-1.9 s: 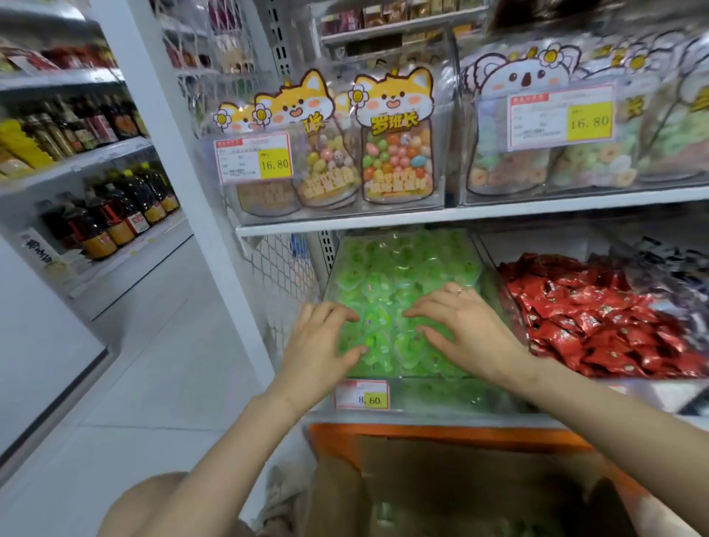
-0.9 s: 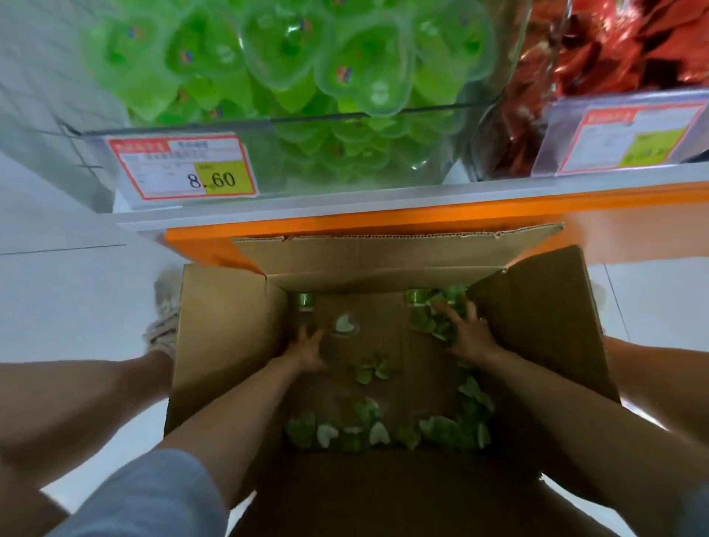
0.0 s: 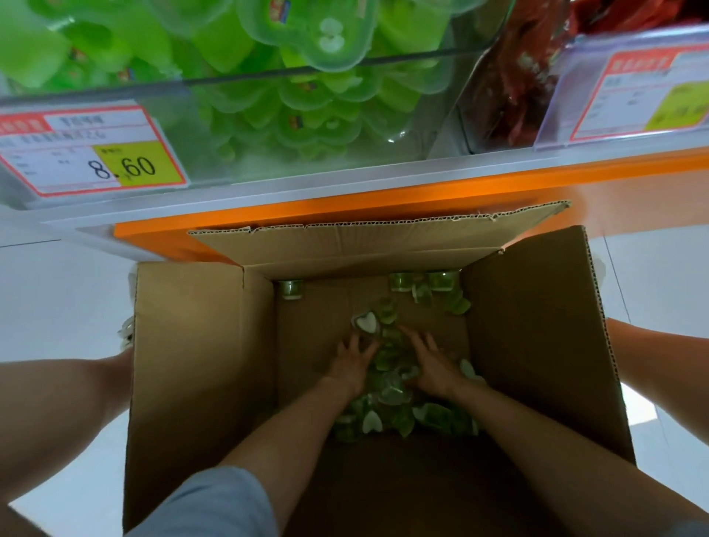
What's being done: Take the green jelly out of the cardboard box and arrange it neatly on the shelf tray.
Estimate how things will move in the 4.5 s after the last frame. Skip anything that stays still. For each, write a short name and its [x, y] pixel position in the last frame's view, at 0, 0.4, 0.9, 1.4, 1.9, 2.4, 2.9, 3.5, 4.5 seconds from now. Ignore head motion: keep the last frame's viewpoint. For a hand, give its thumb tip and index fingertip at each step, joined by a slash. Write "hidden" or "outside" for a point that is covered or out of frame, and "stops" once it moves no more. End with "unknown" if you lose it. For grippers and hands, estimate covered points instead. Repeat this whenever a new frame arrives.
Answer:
green heart-shaped jelly cup: hidden hidden hidden [351, 372] [336, 381] [323, 391] [325, 388] [316, 379] outside
handful of green jelly cups: hidden hidden hidden hidden hidden [366, 374] [373, 362] [436, 330] [652, 153]
left hand: [374, 380]/[379, 336] [383, 385]/[394, 353] [357, 377]/[360, 363] [339, 362]/[342, 357] [317, 369]/[323, 358] [303, 380]/[309, 372] [307, 376]/[313, 370] [282, 353]/[302, 372] outside
right hand: [398, 379]/[398, 325] [405, 393]/[394, 344] [405, 397]/[398, 349] [409, 379]/[394, 338] [373, 381]/[374, 342] [367, 368]/[367, 337] [372, 374]/[373, 347] [424, 366]/[418, 331] [501, 261]/[565, 182]

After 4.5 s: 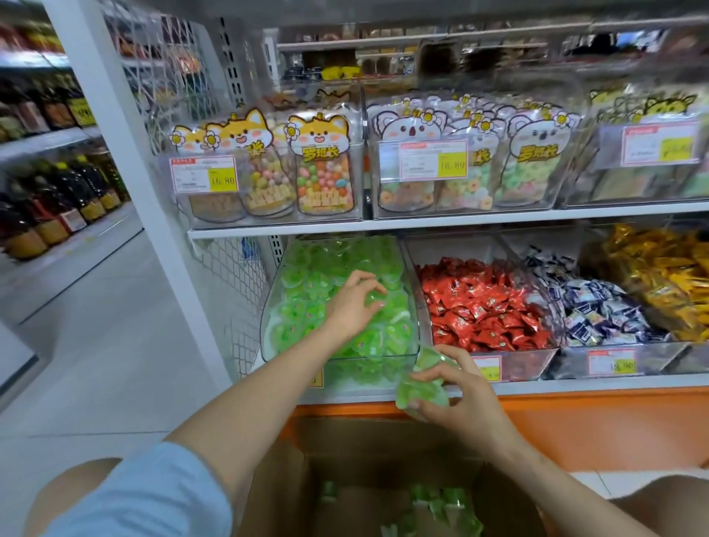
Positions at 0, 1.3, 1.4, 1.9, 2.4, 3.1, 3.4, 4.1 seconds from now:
green heart-shaped jelly cup: [374, 299] [326, 296] [311, 295] [306, 313] [310, 312] hidden hidden hidden
handful of green jelly cups: [425, 382] [368, 297] [370, 296] [371, 299] [359, 300] [362, 299] [362, 299] hidden
left hand: [382, 300]/[385, 291] [340, 305]/[326, 280] [325, 303]/[311, 281] [318, 327]/[306, 306] [319, 316]/[310, 305] [316, 329]/[314, 309] [329, 372]/[335, 359] [293, 306]/[282, 288]
right hand: [408, 405]/[410, 386] [360, 313]/[355, 286] [364, 310]/[356, 289] [375, 302]/[358, 295] [377, 291]/[363, 278] [349, 338]/[346, 333] [370, 380]/[363, 377] [327, 319]/[326, 301]

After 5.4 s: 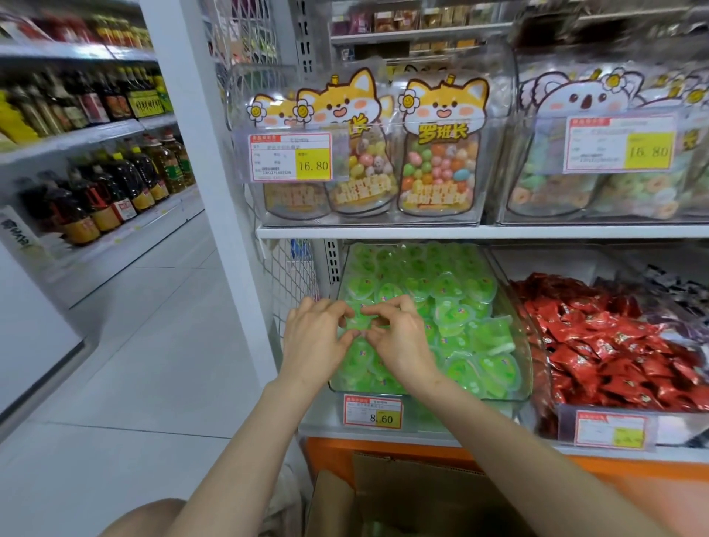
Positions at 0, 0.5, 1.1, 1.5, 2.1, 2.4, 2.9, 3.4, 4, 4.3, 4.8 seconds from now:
left hand: [361, 320]/[354, 304] [358, 320]/[349, 309] [399, 333]/[397, 320] [411, 330]/[405, 303] [387, 342]/[386, 309] [357, 336]/[362, 312] [383, 313]/[402, 279] [382, 305]/[396, 277] [380, 323]/[393, 276] [381, 326]/[393, 277] [389, 322]/[402, 291]
right hand: [367, 329]/[363, 309] [436, 325]/[432, 302] [441, 341]/[447, 320] [419, 337]/[423, 322] [415, 338]/[407, 329] [405, 351]/[396, 323] [404, 349]/[410, 334] [403, 333]/[410, 327] [393, 343]/[402, 315] [448, 336]/[449, 305] [489, 353]/[477, 314]

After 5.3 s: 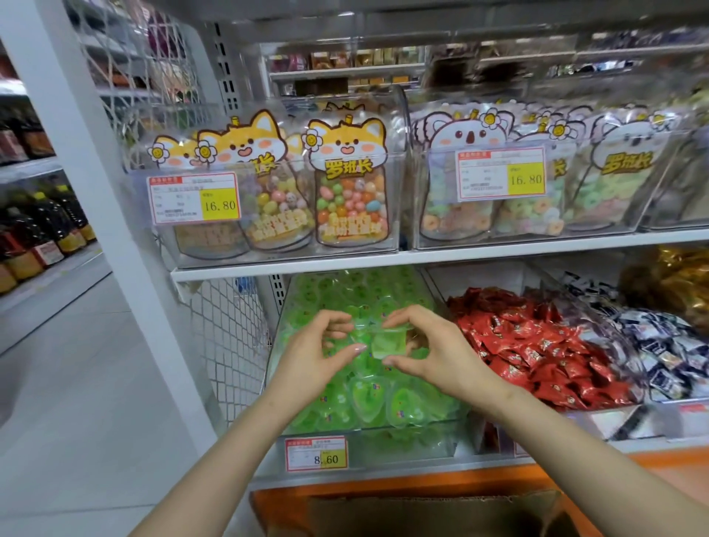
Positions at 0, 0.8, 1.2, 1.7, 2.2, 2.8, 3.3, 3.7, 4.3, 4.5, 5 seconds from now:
green heart-shaped jelly cup: [388, 342] [348, 328] [343, 325] [343, 321] [342, 322] [357, 324] hidden hidden hidden hidden hidden
left hand: [365, 346]/[355, 318] [328, 377]/[330, 350] [326, 378]/[330, 350] [322, 364]/[326, 347] [333, 372]/[327, 350] [340, 371]/[332, 341] [367, 358]/[360, 323] [357, 352]/[350, 317] [391, 359]/[384, 326] [381, 349]/[384, 327] [349, 338]/[344, 309]
right hand: [380, 361]/[380, 328] [349, 334]/[324, 310] [337, 328]/[321, 310] [337, 325]/[323, 307] [340, 322]/[323, 307] [354, 318]/[336, 301] [392, 373]/[383, 331] [397, 359]/[382, 336] [388, 368]/[377, 323] [392, 373]/[379, 331] [371, 342]/[382, 346]

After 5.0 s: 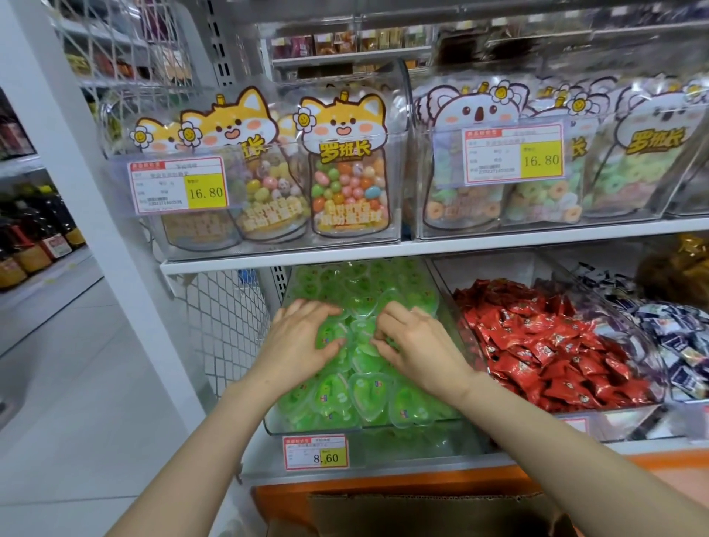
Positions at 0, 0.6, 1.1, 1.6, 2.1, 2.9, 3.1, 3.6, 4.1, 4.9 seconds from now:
green heart-shaped jelly cup: hidden hidden hidden hidden outside outside outside outside outside [474, 417]
green heart-shaped jelly cup: hidden hidden hidden hidden hidden outside outside outside outside [355, 325]
green heart-shaped jelly cup: hidden hidden hidden outside outside outside outside outside outside [347, 288]
green heart-shaped jelly cup: hidden hidden hidden hidden hidden hidden hidden outside outside [502, 412]
left hand: [349, 333]/[345, 302] [344, 347]/[345, 312] [345, 346]/[344, 311] [371, 397]/[369, 363] outside outside outside outside outside [373, 308]/[356, 281]
right hand: [372, 337]/[384, 341] [376, 348]/[379, 355] [369, 357]/[368, 342] [421, 416]/[409, 398] outside outside outside outside outside [463, 435]/[470, 394]

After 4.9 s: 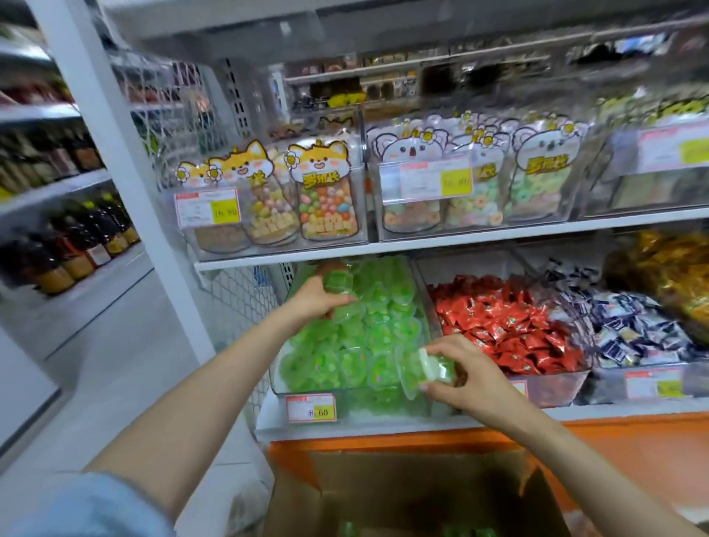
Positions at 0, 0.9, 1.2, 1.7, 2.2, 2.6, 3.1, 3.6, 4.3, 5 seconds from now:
green heart-shaped jelly cup: [419, 370] [417, 360] [405, 355] [372, 348] [383, 352] [377, 353] [351, 340] [338, 339] [336, 340] [343, 338]
green heart-shaped jelly cup: [342, 310] [322, 347] [319, 346] [318, 344] [318, 344] [318, 344] hidden hidden hidden hidden
green heart-shaped jelly cup: [443, 369] [442, 360] [430, 356] [396, 350] [422, 316] [423, 312] [412, 318] [387, 332] [392, 324] [392, 325]
left hand: [356, 297]/[344, 276] [334, 353]/[332, 339] [329, 353]/[323, 332] [385, 358]/[375, 329] [400, 355]/[389, 330] [396, 359]/[385, 330] [366, 345]/[355, 321] [351, 348]/[341, 322] [348, 350]/[338, 324] [358, 346]/[348, 321]
right hand: [416, 387]/[419, 355] [413, 377]/[413, 343] [402, 371]/[405, 340] [376, 363]/[368, 333] [408, 335]/[412, 306] [407, 326]/[412, 307] [397, 331]/[402, 307] [389, 351]/[377, 331] [386, 328]/[387, 316] [389, 342]/[390, 319]

